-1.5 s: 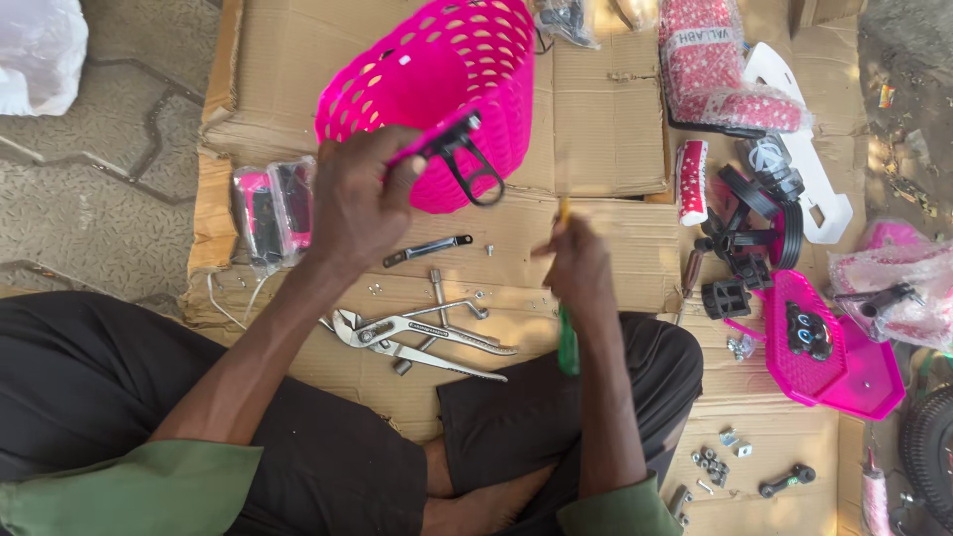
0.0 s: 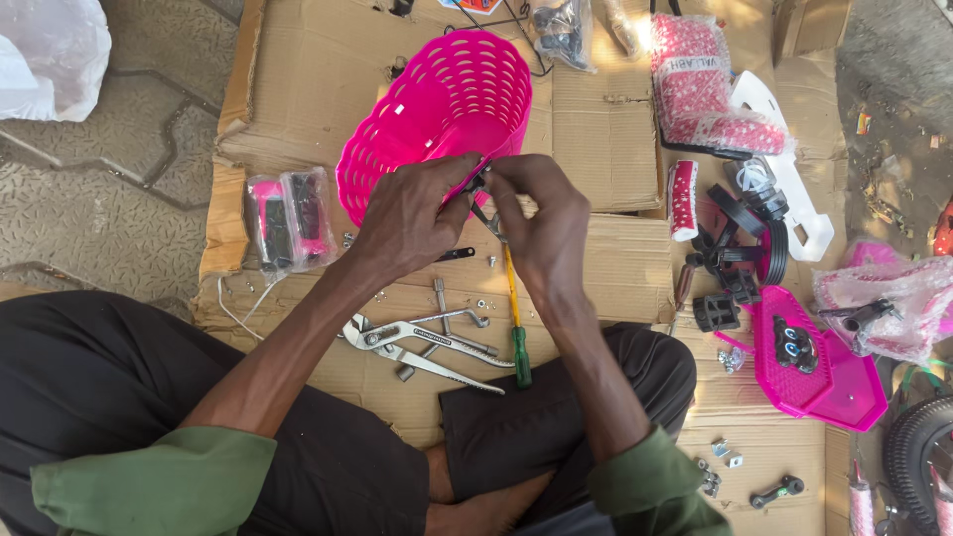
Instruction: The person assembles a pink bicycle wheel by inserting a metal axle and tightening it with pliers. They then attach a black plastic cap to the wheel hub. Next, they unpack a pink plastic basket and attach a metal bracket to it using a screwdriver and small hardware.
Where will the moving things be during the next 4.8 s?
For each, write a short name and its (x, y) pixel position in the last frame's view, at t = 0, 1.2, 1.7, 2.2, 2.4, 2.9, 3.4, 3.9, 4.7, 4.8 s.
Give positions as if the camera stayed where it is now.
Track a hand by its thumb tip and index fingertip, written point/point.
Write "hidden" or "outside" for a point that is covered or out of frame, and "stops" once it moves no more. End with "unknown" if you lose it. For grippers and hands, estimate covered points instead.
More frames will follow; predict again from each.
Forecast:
pink plastic basket: (436, 122) (439, 121) (434, 115) (429, 109) (424, 107) (421, 104) (420, 99) (420, 102) (415, 112) (411, 112)
black metal ring bracket: (481, 201) (477, 198) (477, 185) (464, 182) (462, 172) (447, 154) (450, 147) (451, 156) (450, 157) (443, 144)
left hand: (461, 198)/(477, 167) (461, 194)/(478, 166) (475, 193)/(478, 152) (460, 148)/(463, 159) (458, 150)/(468, 148) (429, 187)/(414, 185) (425, 173)/(419, 174) (436, 181)/(425, 163) (429, 157)/(409, 151) (412, 138)/(392, 139)
right hand: (491, 187)/(492, 171) (491, 189)/(489, 176) (487, 177)/(493, 162) (475, 170)/(476, 155) (477, 157)/(479, 142) (466, 134)/(467, 120) (468, 131)/(467, 125) (466, 139)/(468, 134) (481, 140)/(482, 133) (507, 155)/(508, 150)

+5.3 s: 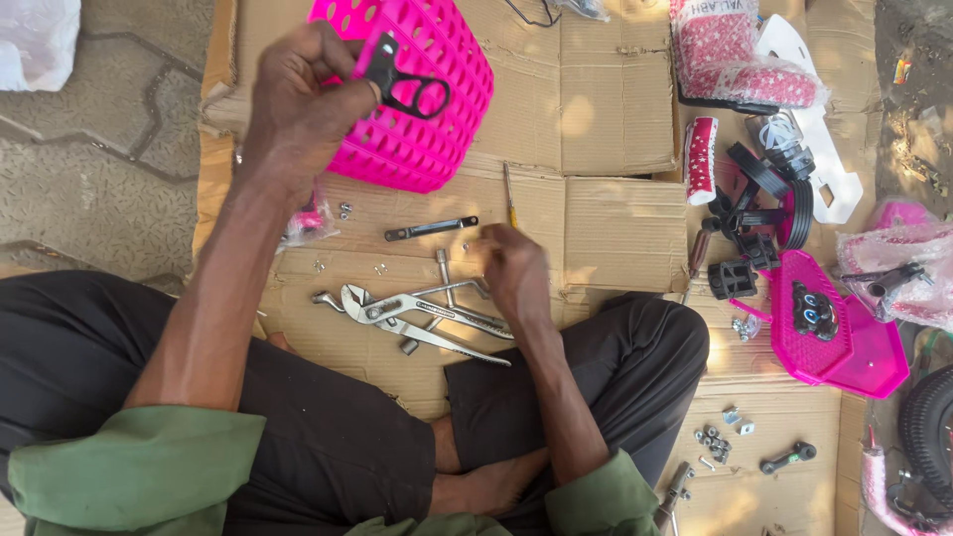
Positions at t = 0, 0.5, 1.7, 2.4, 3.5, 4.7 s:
pink plastic basket: (402, 82) (399, 73) (409, 75) (423, 87) stops
black metal ring bracket: (402, 83) (439, 119) (460, 139) (480, 162) (469, 147) (473, 148)
small metal nut: hidden hidden (501, 152) (523, 155) (473, 129) hidden
left hand: (373, 94)/(358, 84) (407, 130)/(387, 116) (442, 132)/(449, 89) (453, 140)/(432, 94) (463, 140)/(435, 98) (462, 141)/(440, 99)
right hand: (480, 244)/(486, 240) (495, 251)/(493, 253) (516, 151)/(495, 141) (526, 157)/(522, 140) (480, 140)/(484, 126) (484, 133)/(488, 145)

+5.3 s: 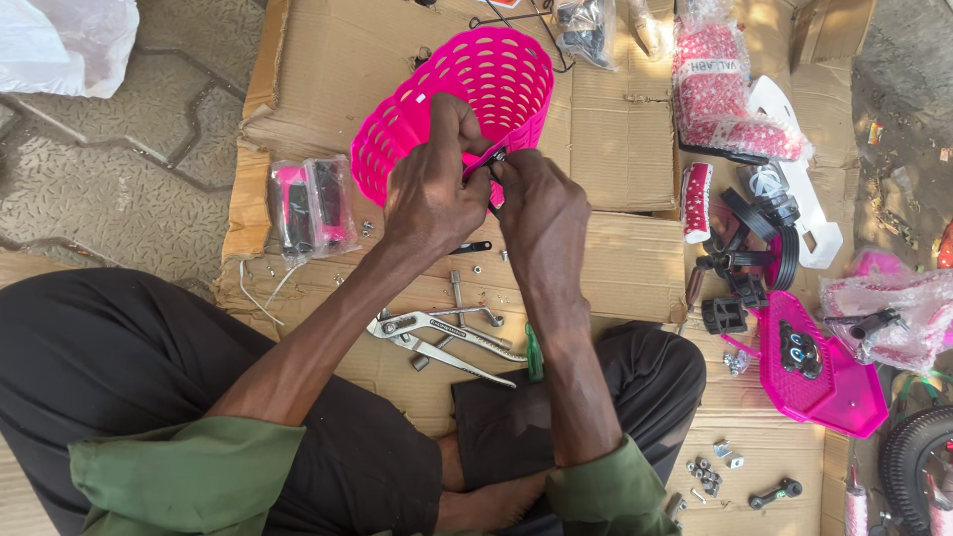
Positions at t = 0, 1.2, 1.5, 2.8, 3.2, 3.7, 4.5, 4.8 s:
pink plastic basket: (454, 116) (456, 119) (455, 117) (449, 112) (442, 109) (469, 143) stops
black metal ring bracket: (493, 170) (492, 175) (493, 171) (491, 156) (445, 126) (477, 169) stops
left hand: (480, 168)/(464, 129) (481, 167)/(469, 134) (482, 166)/(466, 127) (473, 167)/(454, 138) (408, 139)/(405, 111) (433, 162)/(440, 138) (443, 154)/(441, 132) (441, 163)/(437, 143)
right hand: (503, 165)/(508, 162) (502, 159)/(511, 171) (504, 166)/(511, 171) (534, 151)/(522, 172) (502, 274)/(496, 246) (583, 190)/(591, 177) (495, 123)/(498, 114) (490, 123)/(494, 115)

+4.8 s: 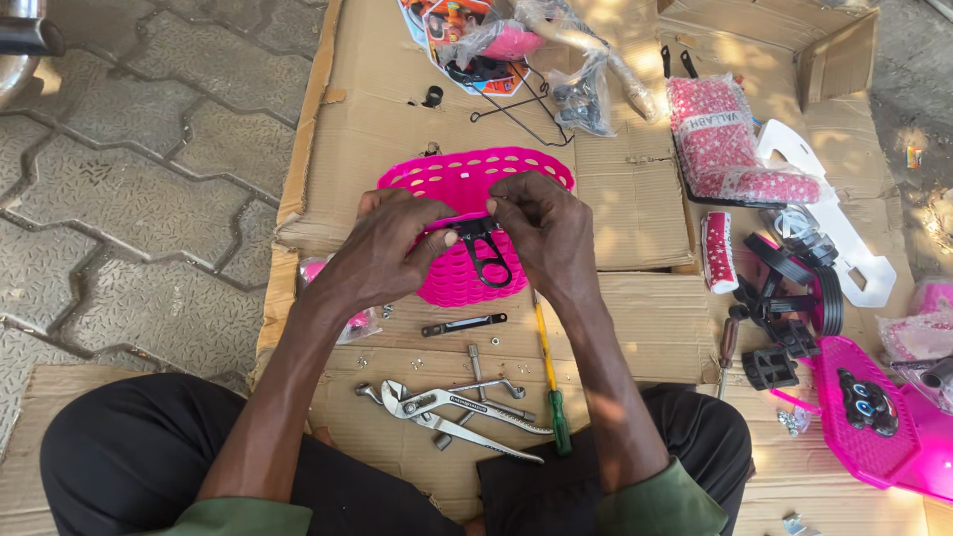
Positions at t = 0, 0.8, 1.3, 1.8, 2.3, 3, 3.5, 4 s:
pink plastic basket: (474, 220) (475, 221) (482, 230) (480, 231) (482, 229) (495, 232) stops
black metal ring bracket: (482, 247) (491, 252) (498, 268) (497, 269) (491, 271) (492, 279) (493, 286) (491, 289)
left hand: (451, 243)/(446, 225) (460, 242)/(452, 233) (468, 251)/(456, 231) (470, 250)/(454, 228) (466, 246)/(458, 223) (465, 257)/(473, 218) (459, 262)/(468, 229) (461, 263)/(475, 226)
right hand: (492, 204)/(497, 195) (500, 208)/(506, 192) (495, 231)/(474, 224) (488, 232)/(476, 228) (495, 254)/(488, 239) (486, 257)/(479, 240) (485, 261)/(482, 236) (488, 273)/(476, 241)

